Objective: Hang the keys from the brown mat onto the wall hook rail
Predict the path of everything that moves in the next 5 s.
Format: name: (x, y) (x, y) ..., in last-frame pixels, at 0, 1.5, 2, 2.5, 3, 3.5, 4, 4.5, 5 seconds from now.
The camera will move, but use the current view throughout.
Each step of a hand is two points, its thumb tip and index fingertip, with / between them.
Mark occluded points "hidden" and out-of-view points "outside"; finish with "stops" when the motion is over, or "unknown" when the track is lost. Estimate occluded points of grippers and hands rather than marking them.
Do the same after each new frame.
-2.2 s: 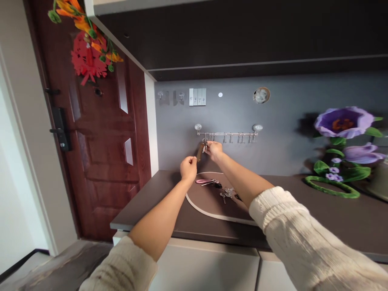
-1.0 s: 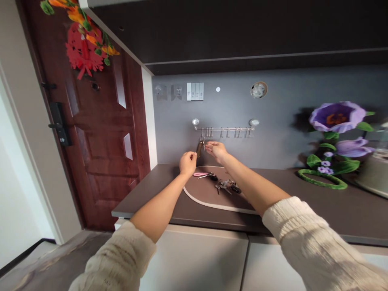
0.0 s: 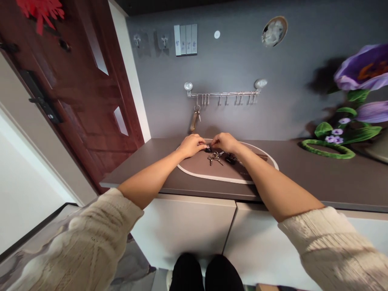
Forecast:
keys with pink loop strap: (206, 147) (200, 142) (210, 143) (205, 143) (205, 142) (208, 130) (203, 114) (202, 112) (205, 118)
left hand: (207, 146)/(207, 145) (198, 130)/(199, 133) (203, 130)/(204, 132) (202, 128)/(201, 130) (203, 127)/(202, 128) (195, 123)/(196, 127) stops
right hand: (213, 147)/(211, 147) (208, 132)/(208, 133) (210, 125)/(210, 127) (207, 128)/(207, 129) (206, 128)/(207, 129) (209, 117)/(210, 119) (205, 107)/(205, 105) (205, 106)/(205, 104) (205, 109)/(205, 110)

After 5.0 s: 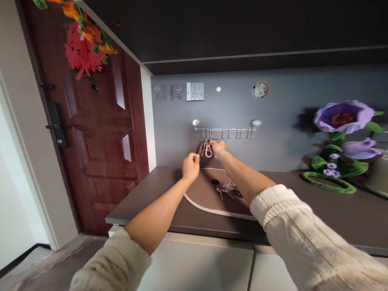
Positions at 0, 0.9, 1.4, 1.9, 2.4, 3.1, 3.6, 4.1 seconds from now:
black-headed keys on ring: (215, 182) (215, 182) (215, 182) (216, 182) (215, 181) (213, 171) (215, 169) (217, 166)
left hand: (198, 155)/(199, 160) (204, 153)/(205, 154) (213, 176)/(216, 177) (213, 183)/(217, 180) (212, 175)/(214, 176) (213, 164)/(212, 162) stops
right hand: (209, 141)/(209, 142) (220, 149)/(220, 150) (223, 167)/(222, 168) (222, 168)/(220, 168) (221, 170)/(219, 170) (214, 172)/(216, 169) (216, 168)/(215, 167) (219, 163)/(217, 164)

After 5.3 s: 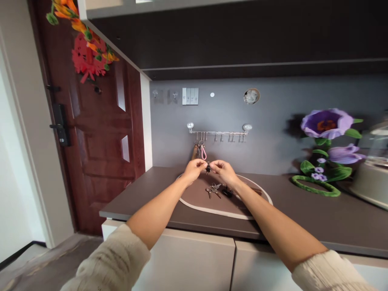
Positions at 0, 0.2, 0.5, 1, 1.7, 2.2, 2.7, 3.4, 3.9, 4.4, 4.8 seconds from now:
black-headed keys on ring: (208, 168) (208, 168) (209, 161) (205, 144) (206, 145) hidden hidden (203, 147) stops
small silver key on ring: (216, 187) (216, 187) (216, 187) (216, 187) (216, 187) (216, 187) (216, 187) (216, 187) (215, 187) (213, 181) (212, 176)
left hand: (208, 164)/(207, 165) (208, 164)/(208, 165) (203, 161)/(205, 162) (200, 160)/(201, 164) (199, 159)/(201, 162) (199, 160)/(201, 163) (199, 161)/(201, 165) (210, 170)/(212, 170) (213, 183)/(214, 185) (211, 175)/(211, 177) (211, 170)/(210, 171)
right hand: (210, 164)/(210, 166) (210, 164)/(210, 166) (210, 156)/(212, 158) (207, 141)/(206, 142) (206, 141)/(206, 142) unknown

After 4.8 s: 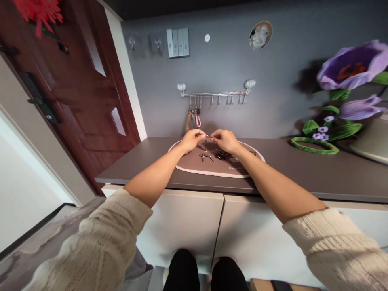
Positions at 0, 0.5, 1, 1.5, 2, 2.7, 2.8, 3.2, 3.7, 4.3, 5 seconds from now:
small silver key on ring: (207, 141) (205, 136) (208, 135) (211, 128) (207, 109) (204, 110) (204, 110) (204, 112) (203, 111) stops
left hand: (206, 135)/(206, 136) (205, 131)/(205, 131) (207, 131)/(208, 131) (205, 130)/(205, 131) (200, 128)/(202, 129) (198, 128)/(200, 128) (198, 128)/(200, 128) (197, 128)/(199, 128) (197, 128)/(199, 128) (200, 134)/(200, 134) (204, 155)/(205, 152)
right hand: (212, 139)/(210, 138) (207, 135)/(207, 135) (210, 130)/(211, 132) (213, 125)/(215, 128) (209, 105)/(208, 104) (205, 104)/(204, 104) stops

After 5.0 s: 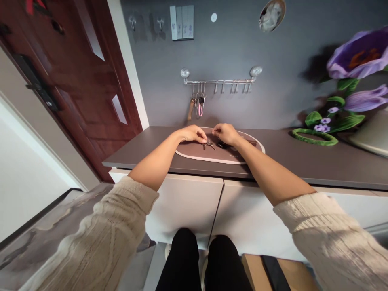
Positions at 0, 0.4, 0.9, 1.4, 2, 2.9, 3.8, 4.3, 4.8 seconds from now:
bunch of silver keys: (208, 144) (208, 142) (205, 131) (205, 129) (209, 128) (217, 99) (215, 102) stops
left hand: (206, 143)/(207, 141) (208, 138)/(207, 138) (206, 126)/(204, 126) (206, 122)/(206, 121) (210, 121)/(209, 121) (210, 122)/(209, 124) (210, 123)/(209, 125) (210, 124)/(208, 125) (206, 121)/(205, 122)
right hand: (213, 133)/(211, 134) (213, 133)/(211, 134) (209, 128)/(208, 128) (207, 125)/(207, 125) (211, 121)/(212, 124) (221, 95)/(220, 93) (217, 97)/(217, 97) (218, 100)/(219, 99) (223, 101)/(222, 99)

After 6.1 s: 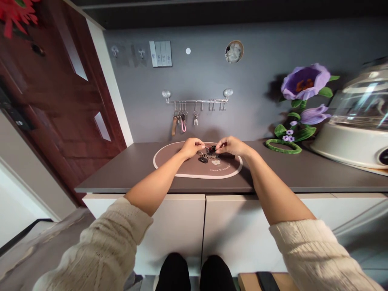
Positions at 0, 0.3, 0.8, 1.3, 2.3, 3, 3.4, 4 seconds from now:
key with red cord and white tag: (212, 149) (212, 149) (213, 150) (213, 149) (208, 138) (207, 133) (204, 135) (201, 137)
left hand: (205, 147)/(205, 147) (204, 146)/(204, 147) (204, 146)/(204, 146) (204, 144)/(204, 145) (209, 145)/(207, 141) (202, 135)/(202, 134) (198, 130)/(198, 129) (200, 127)/(200, 127)
right hand: (216, 152)/(217, 151) (218, 160)/(220, 157) (218, 159)/(218, 159) (218, 154)/(219, 155) (217, 133)/(217, 137) (218, 129)/(219, 134) (217, 137)/(218, 137) (206, 141)/(207, 143)

